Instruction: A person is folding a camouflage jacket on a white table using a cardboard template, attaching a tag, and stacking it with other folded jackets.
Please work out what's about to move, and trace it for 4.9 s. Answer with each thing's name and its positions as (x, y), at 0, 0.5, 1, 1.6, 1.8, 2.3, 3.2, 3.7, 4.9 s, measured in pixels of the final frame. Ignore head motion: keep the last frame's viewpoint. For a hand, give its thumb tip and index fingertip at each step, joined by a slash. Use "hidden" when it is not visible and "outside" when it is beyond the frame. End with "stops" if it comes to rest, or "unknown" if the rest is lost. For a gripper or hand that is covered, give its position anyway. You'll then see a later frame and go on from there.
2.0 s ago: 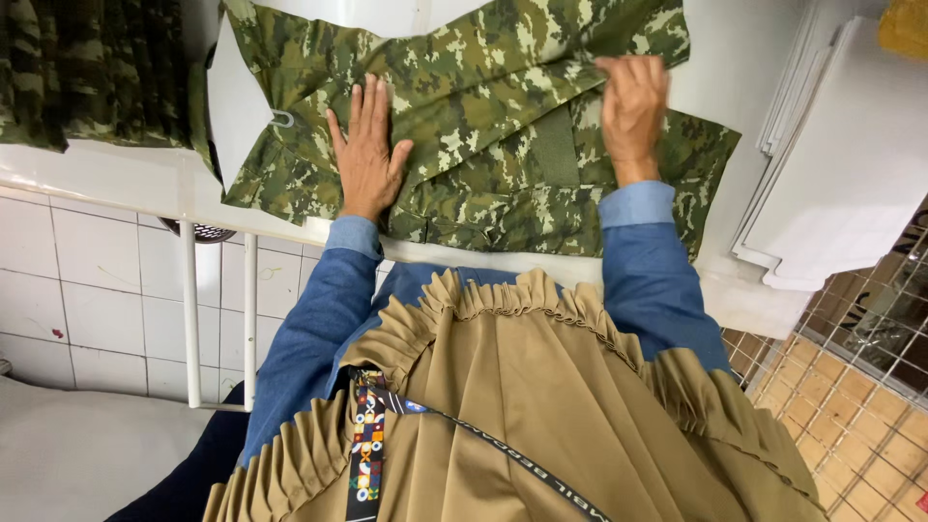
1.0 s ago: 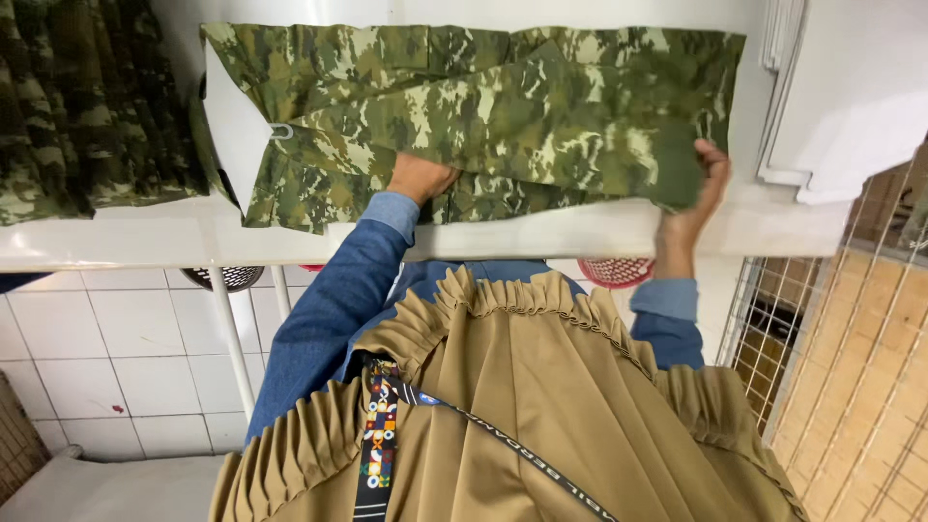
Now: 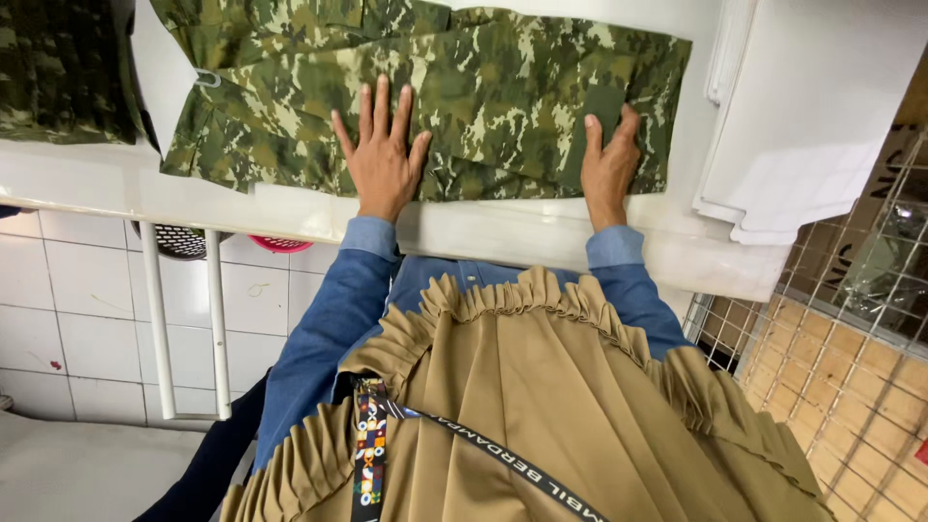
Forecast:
camouflage jacket: (428, 104) (420, 107) (405, 109) (386, 111) (424, 110) (498, 65) (332, 134) (364, 105) (384, 79)
left hand: (432, 136)/(410, 91) (510, 201)/(506, 137) (461, 175)/(450, 134) (424, 186)/(422, 113) (463, 207)/(489, 150) (543, 228)/(521, 205) (330, 245)/(325, 219) (328, 199)/(349, 208) (298, 35)/(286, 61)
right hand: (592, 123)/(627, 104) (564, 124)/(608, 72) (539, 99)/(563, 48) (622, 128)/(657, 114) (646, 132)/(653, 110) outside (454, 138)/(479, 138) (480, 126)/(493, 152) (362, 94)/(351, 25)

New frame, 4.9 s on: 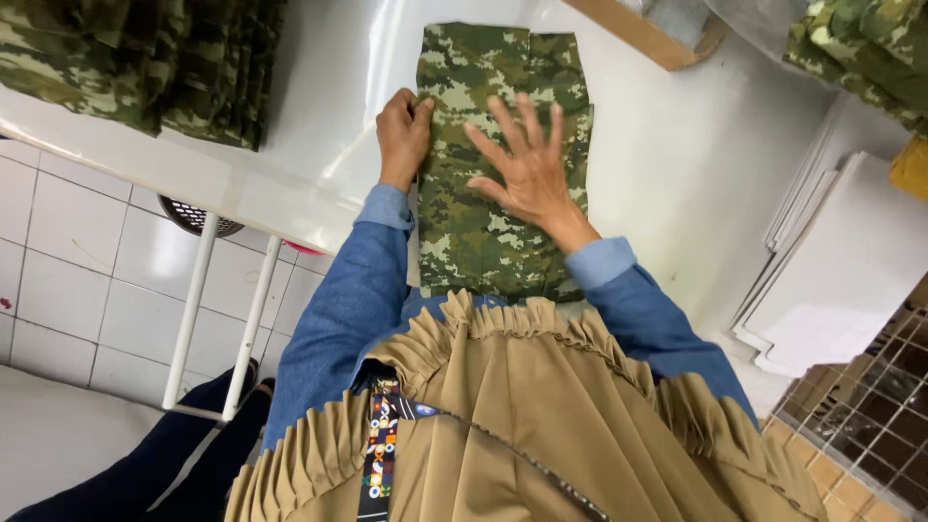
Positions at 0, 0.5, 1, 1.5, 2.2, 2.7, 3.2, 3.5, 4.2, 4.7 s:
camouflage jacket: (500, 162) (506, 164) (533, 195) (535, 193) (544, 209) (547, 211) (544, 204) (535, 205) (544, 210) (555, 216)
left hand: (433, 101)/(416, 121) (507, 229)/(486, 182) (510, 229)/(468, 183) (507, 159)/(498, 143) (535, 179)/(527, 168) (565, 124)/(525, 155) (529, 155)/(505, 142) (490, 128)/(484, 132) (501, 113)/(492, 130) (499, 113)/(494, 131)
right hand: (482, 172)/(489, 111) (505, 136)/(512, 82) (493, 141)/(505, 84) (519, 127)/(521, 78) (528, 164)/(521, 138) (545, 177)/(550, 176) (565, 142)/(590, 179) (567, 154)/(589, 161) (620, 167)/(629, 182) (643, 156)/(651, 172)

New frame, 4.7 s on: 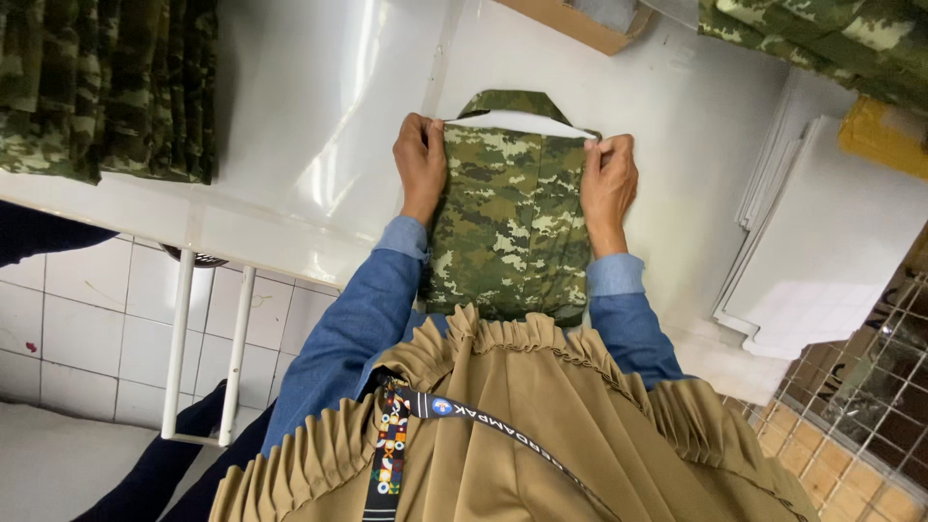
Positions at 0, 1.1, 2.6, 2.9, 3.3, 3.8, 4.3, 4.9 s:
camouflage jacket: (510, 210) (495, 231) (492, 219) (494, 220) (494, 233) (492, 215) (485, 214) (507, 203)
small clear clip: hidden hidden hidden hidden (461, 135) (447, 123) (447, 121) hidden
left hand: (439, 114)/(438, 133) (454, 139)/(450, 127) (456, 134)/(449, 144) (453, 133)/(449, 141) (465, 135)/(459, 136) (455, 127)/(451, 133) (454, 123)/(448, 132) (454, 116)/(456, 110)
right hand: (594, 140)/(605, 156) (445, 181)/(451, 136) outside outside (479, 134)/(477, 130) (447, 117)/(448, 122) (445, 110)/(444, 110) (580, 144)/(594, 122)

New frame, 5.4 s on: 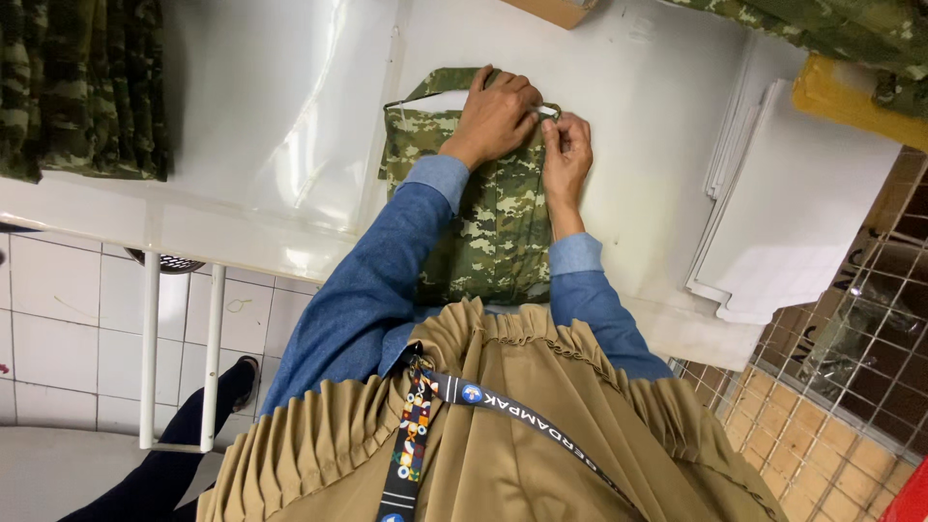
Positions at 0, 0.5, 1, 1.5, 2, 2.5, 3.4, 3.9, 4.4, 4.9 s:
camouflage jacket: (478, 196) (460, 202) (433, 198) (420, 196) (417, 190) (419, 192) (421, 195) (418, 190) (425, 182) (408, 196)
small clear clip: hidden hidden hidden hidden hidden outside (475, 104) (469, 98) hidden hidden
left hand: (543, 123)/(541, 114) (525, 139)/(518, 105) (489, 127)/(479, 118) (478, 116)/(473, 120) (476, 112)/(475, 116) (476, 112)/(475, 114) (479, 110)/(471, 111) (473, 102)/(469, 102) (472, 104)/(465, 101) (353, 264)/(323, 256)
right hand: (550, 126)/(551, 135) (530, 121)/(531, 133) (488, 96)/(504, 90) outside outside (479, 1)/outside (466, 96)/(463, 96) (469, 80)/(475, 91) (472, 120)/(475, 109) (481, 114)/(487, 98)

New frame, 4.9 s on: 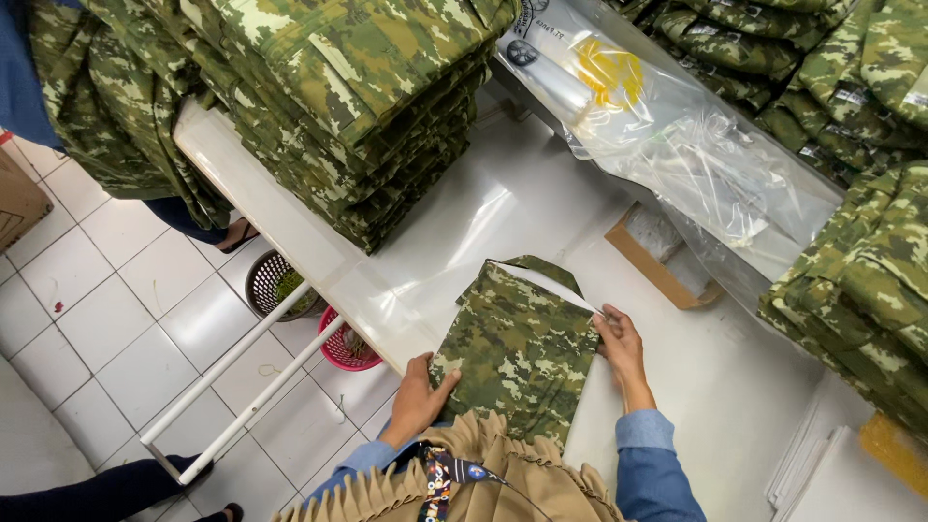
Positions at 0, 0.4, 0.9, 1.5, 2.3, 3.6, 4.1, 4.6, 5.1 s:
camouflage jacket: (519, 351) (561, 392) (573, 376) (567, 345) (579, 344) (580, 408) outside outside outside
green tag with clear packet: hidden hidden (603, 279) (590, 280) (588, 289) (578, 334) hidden hidden hidden
left hand: (457, 376)/(430, 358) (478, 370)/(480, 377) (509, 480)/(520, 482) (584, 251)/(563, 257) (607, 342)/(636, 317) (494, 376)/(483, 364) (879, 179)/(821, 197) outside outside
right hand: (599, 325)/(604, 317) (619, 380)/(617, 376) (483, 410)/(490, 373) (606, 336)/(626, 318) (577, 368)/(609, 349) (586, 428)/(614, 420) outside unknown

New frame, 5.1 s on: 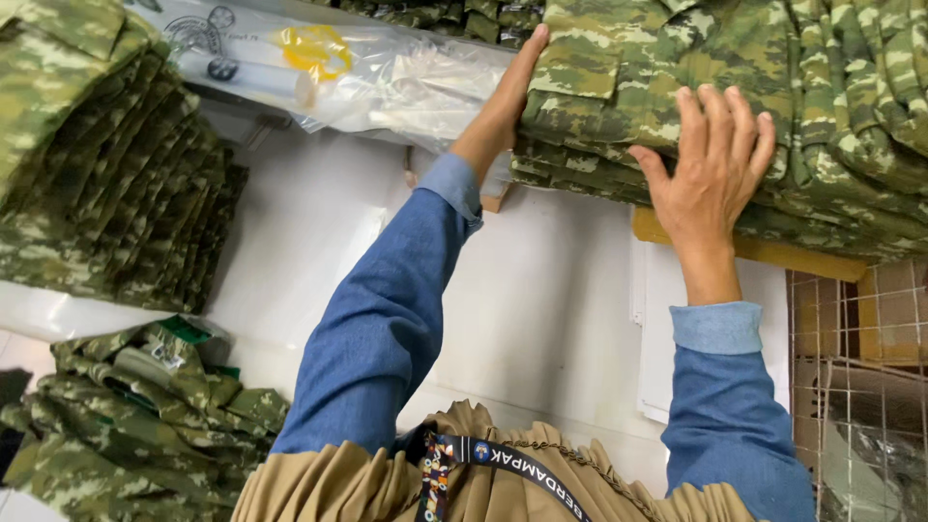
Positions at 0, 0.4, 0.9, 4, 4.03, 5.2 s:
camouflage jacket: (652, 73) (404, 249) hidden hidden hidden hidden
camouflage jacket: (152, 428) (152, 428) (152, 428) (450, 374) (455, 362) (481, 312)
left hand: (546, 44)/(538, 41) outside outside (243, 302)/(209, 319) (261, 292)/(232, 289) (493, 333)/(485, 296)
right hand: (630, 148)/(686, 101) (498, 277)/(505, 240) (315, 483)/(303, 458) unknown

